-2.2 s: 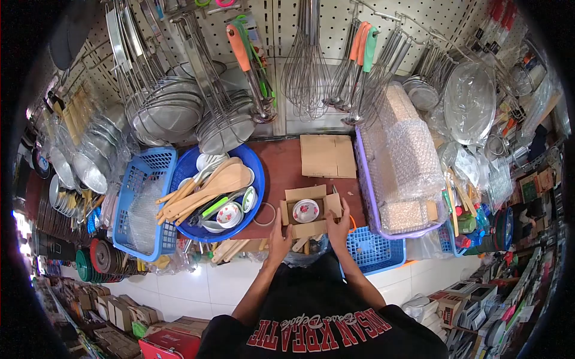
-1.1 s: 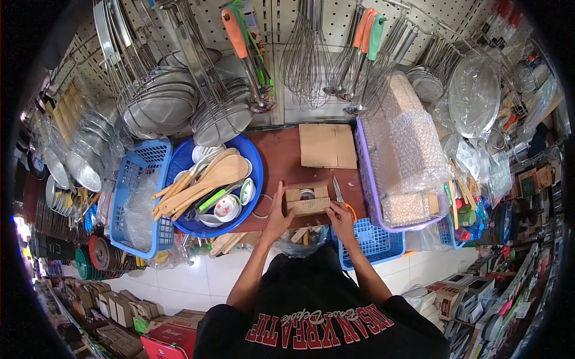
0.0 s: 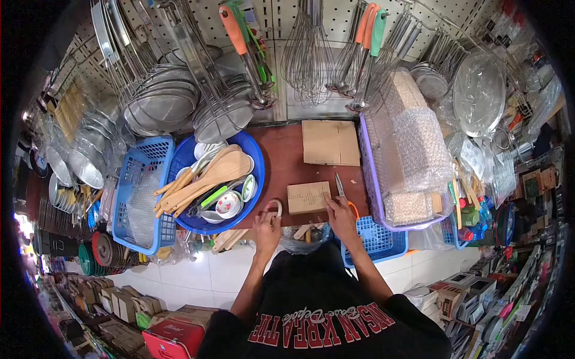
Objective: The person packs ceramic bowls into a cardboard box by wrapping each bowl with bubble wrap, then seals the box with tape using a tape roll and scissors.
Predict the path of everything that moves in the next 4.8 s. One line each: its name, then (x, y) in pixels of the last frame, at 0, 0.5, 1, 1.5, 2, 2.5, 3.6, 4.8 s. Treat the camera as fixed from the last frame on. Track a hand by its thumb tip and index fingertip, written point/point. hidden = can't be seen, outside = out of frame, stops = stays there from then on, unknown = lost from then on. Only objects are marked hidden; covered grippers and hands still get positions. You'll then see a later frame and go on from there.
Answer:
clear tape roll: (272, 210) (295, 224) (303, 229) (300, 230) (295, 225) (297, 228) (299, 234) (305, 233)
left hand: (278, 218)/(275, 215) (300, 236)/(296, 231) (316, 249)/(312, 241) (314, 248)/(310, 240) (310, 244)/(306, 237) (310, 245)/(308, 236) (311, 249)/(305, 242) (311, 237)/(306, 217)
right hand: (329, 207)/(327, 194) (329, 205)/(331, 191) (324, 242)/(322, 229) (322, 234)/(323, 227) (319, 236)/(322, 228) (321, 236)/(323, 226) (316, 239)/(316, 229) (319, 231)/(318, 230)

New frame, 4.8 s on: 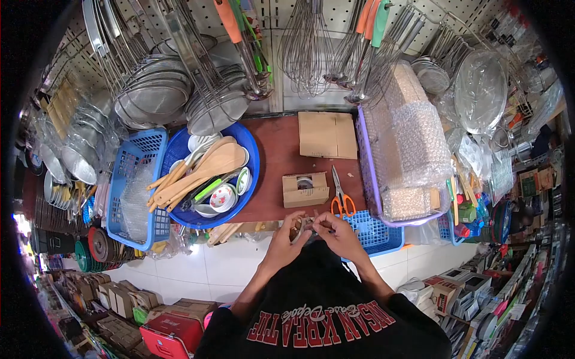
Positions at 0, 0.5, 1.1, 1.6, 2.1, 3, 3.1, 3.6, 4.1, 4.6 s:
clear tape roll: (301, 228) (305, 228) (305, 233) (279, 224) (275, 224) (274, 227) (275, 227) (258, 207) (257, 202) (257, 202)
orange-handled scissors: (340, 193) (340, 193) (340, 194) (344, 217) (320, 239) (317, 240) (316, 239) (347, 205) (342, 195) (343, 192)
left hand: (307, 232)/(302, 212) (312, 232)/(307, 213) (309, 232)/(308, 230) (282, 221)/(283, 221) (266, 214)/(270, 215) (280, 223)/(282, 221) (279, 223)/(279, 217) (289, 226)/(273, 198) (289, 226)/(267, 198) (307, 239)/(279, 200)
right hand: (315, 227)/(315, 226) (318, 230)/(316, 228) (342, 210)/(347, 206) (341, 231)/(344, 215) (335, 253)/(331, 228) (327, 249)/(323, 229) (328, 247)/(325, 229) (347, 220)/(350, 208) (344, 206)/(349, 196) (312, 228)/(308, 223)

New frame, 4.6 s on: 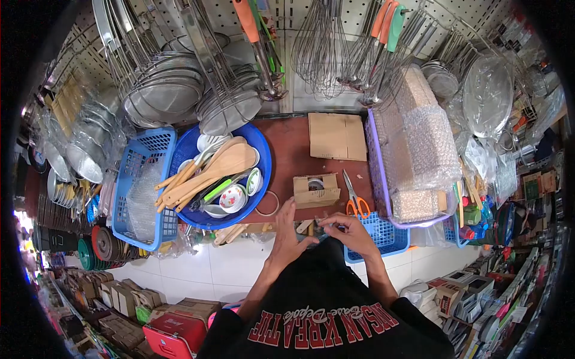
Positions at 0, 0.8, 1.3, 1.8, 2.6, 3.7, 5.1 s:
small cardboard box: (316, 190) (316, 191) (310, 192) (312, 192) (311, 192) (312, 193) (304, 188)
left hand: (320, 240)/(293, 201) (300, 195)/(296, 176) (297, 199)/(296, 192) (300, 204)/(300, 197) (299, 203)/(303, 196) (299, 203)/(302, 195) (300, 227)/(289, 221)
right hand: (325, 230)/(320, 225) (335, 202)/(335, 200) (313, 190)/(313, 187) (305, 189)/(307, 186) (305, 186)/(310, 174) (304, 182)/(309, 173) (298, 176)/(305, 164)

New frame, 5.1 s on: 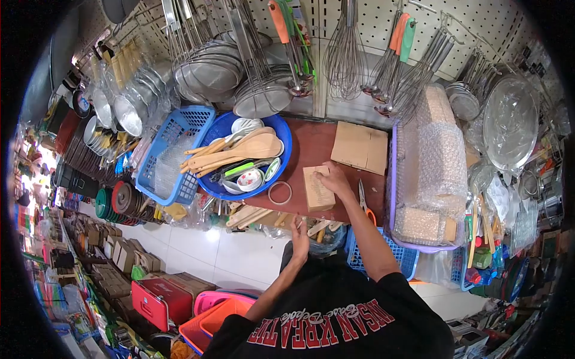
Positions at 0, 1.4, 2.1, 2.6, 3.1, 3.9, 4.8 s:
small cardboard box: (318, 188) (290, 254) (228, 248) (194, 227) (198, 221) (197, 208) (246, 220)
bubble wrap sheet: (173, 164) (173, 164) (173, 164) (173, 164) (177, 165) (154, 171) (208, 231)
left hand: (304, 221)/(297, 214) (274, 255)/(263, 244) (222, 258)/(212, 241) (144, 193)/(140, 187) (167, 158)/(166, 156) (134, 178)/(145, 174) (193, 207)/(208, 208)
right hand: (314, 174)/(324, 166) (299, 251)/(299, 230) (230, 245)/(231, 222) (195, 223)/(205, 206) (199, 221)/(213, 200) (199, 212)/(213, 192) (263, 224)/(259, 200)

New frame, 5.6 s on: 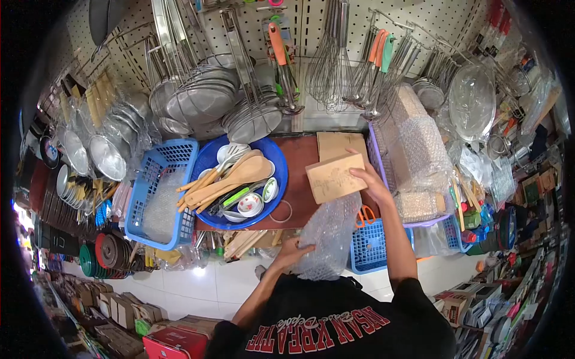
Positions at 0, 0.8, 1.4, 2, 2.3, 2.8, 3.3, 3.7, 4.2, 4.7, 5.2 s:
small cardboard box: (336, 178) (337, 191) (337, 199) (341, 198) (342, 198) (328, 205) (325, 207) stops
bubble wrap sheet: (327, 235) (330, 191) (329, 191) (337, 174) (328, 179) (331, 180) stops
left hand: (314, 248)/(311, 241) (323, 212)/(316, 199) (315, 165)/(314, 165) (321, 172)/(304, 152) (321, 220)/(322, 214) (318, 231)/(318, 220) (302, 230)/(302, 219) (308, 230)/(297, 214) (313, 235)/(308, 214) (312, 232)/(308, 213) (313, 228)/(306, 211)
right hand: (351, 170)/(347, 151) (356, 187)/(344, 184) (356, 200)/(344, 195) (358, 200)/(347, 196) (360, 201)/(349, 197) (341, 200)/(340, 192) (336, 201)/(337, 194) (330, 204)/(331, 197) (331, 210)/(337, 196) (335, 230)/(332, 206) (334, 223)/(331, 205)

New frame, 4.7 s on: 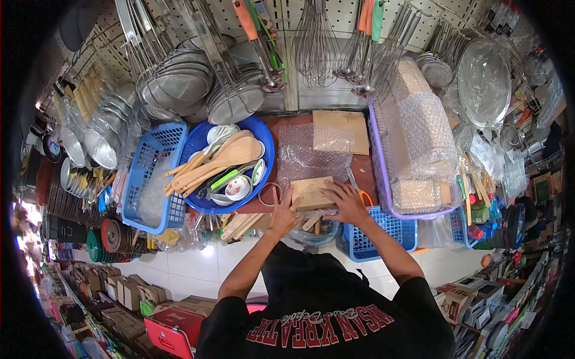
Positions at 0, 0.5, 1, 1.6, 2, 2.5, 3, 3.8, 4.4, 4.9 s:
bubble wrap sheet: (314, 166) (314, 166) (314, 166) (318, 172) (319, 167) (319, 173) (318, 173) (311, 182) (305, 186) (307, 188)
left hand: (304, 218)/(299, 197) (303, 213)/(296, 195) (305, 212)/(300, 193) (323, 171)/(313, 187) (319, 162)/(307, 173) (330, 233)/(333, 211) (322, 211)/(328, 189) (324, 206)/(315, 179) (324, 209)/(313, 180) (324, 207)/(311, 183)
right hand: (326, 217)/(323, 191) (326, 209)/(322, 190) (332, 219)/(325, 195) (331, 215)/(328, 190) (331, 203)/(328, 183) (331, 207)/(325, 194) (327, 190)/(330, 190) (310, 170)/(307, 164) (308, 174)/(305, 170) (314, 175)/(307, 176)

